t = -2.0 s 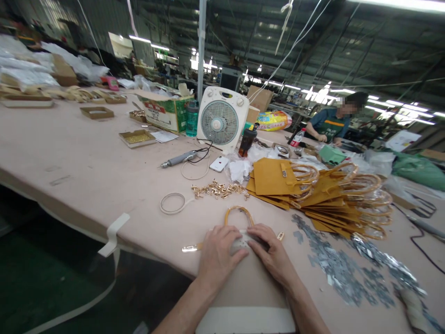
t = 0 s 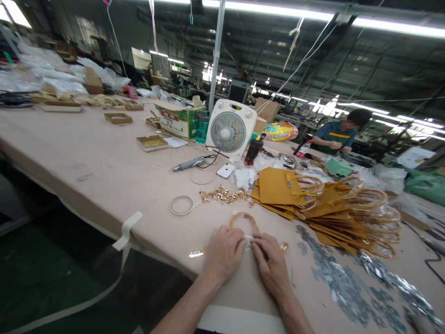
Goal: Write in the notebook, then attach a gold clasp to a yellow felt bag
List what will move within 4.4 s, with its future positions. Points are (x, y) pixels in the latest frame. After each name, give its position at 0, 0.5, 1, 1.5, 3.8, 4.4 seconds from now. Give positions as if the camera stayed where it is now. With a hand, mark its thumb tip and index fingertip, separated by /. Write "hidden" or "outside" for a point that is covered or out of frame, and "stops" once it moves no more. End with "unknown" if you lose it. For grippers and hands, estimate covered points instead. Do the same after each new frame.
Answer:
bag panel with grey backing and yellow handle: (245, 285) (245, 284) (246, 281) (245, 270) (268, 275) (259, 289)
left hand: (245, 240)/(246, 244) (246, 261)/(248, 241) (243, 258)/(245, 246) (245, 258)/(247, 246) (252, 254)/(249, 240) (248, 254)/(249, 242)
right hand: (254, 247)/(250, 244) (265, 246)/(260, 242) (264, 248)/(260, 243) (257, 237)/(254, 230) (342, 266)/(337, 255) (339, 256)/(344, 260)

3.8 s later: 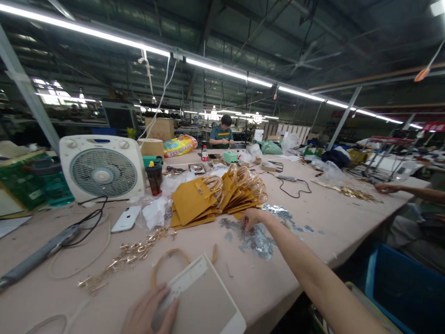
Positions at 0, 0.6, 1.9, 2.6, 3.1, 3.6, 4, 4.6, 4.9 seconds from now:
bag panel with grey backing and yellow handle: (200, 306) outside outside outside (198, 318) (200, 311) (197, 312) outside outside
wide silver metal backing plate: hidden (242, 227) (165, 300) (167, 302) (179, 289) (179, 289) (179, 289) hidden hidden
small slotted metal plate: hidden hidden hidden hidden hidden hidden hidden (228, 234) (221, 228)
left hand: (176, 305)/(171, 290) (169, 312)/(165, 297) (174, 317)/(164, 292) (172, 314)/(163, 290) (182, 305)/(176, 283) (182, 303)/(172, 281) (180, 302)/(170, 281) (194, 299)/(192, 277) (212, 284)/(200, 272)
right hand: (249, 232)/(245, 226) (242, 229)/(247, 228) (164, 298)/(167, 298) (171, 295)/(168, 298) (196, 274)/(192, 266) (235, 233)/(233, 231) (230, 239)/(229, 239) (229, 240)/(227, 240) (216, 238)/(217, 239)

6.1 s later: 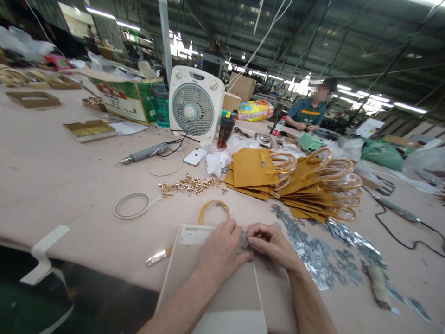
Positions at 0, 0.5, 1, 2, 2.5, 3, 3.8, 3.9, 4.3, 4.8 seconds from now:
bag panel with grey backing and yellow handle: (214, 280) (214, 279) (218, 270) (216, 274) (213, 292) (214, 297) (199, 284) (199, 283) (197, 283) (196, 282)
small slotted metal plate: hidden hidden hidden hidden hidden (274, 216) (182, 232) (184, 231) (174, 247) (173, 248)
left hand: (250, 257)/(243, 236) (249, 255)/(243, 236) (252, 249)/(248, 235) (252, 254)/(249, 240) (240, 260)/(252, 240) (190, 266)/(188, 240) (185, 254)/(183, 246) (190, 263)/(185, 238) (190, 263)/(186, 239) (188, 257)/(185, 239)
right hand: (251, 238)/(251, 240) (243, 238)/(244, 240) (271, 222)/(268, 220) (285, 226)/(281, 223) (285, 229)/(283, 231) (283, 218)/(282, 208) (182, 226)/(186, 222) (186, 225)/(189, 225) (177, 242)/(180, 247) (180, 239)/(179, 243)

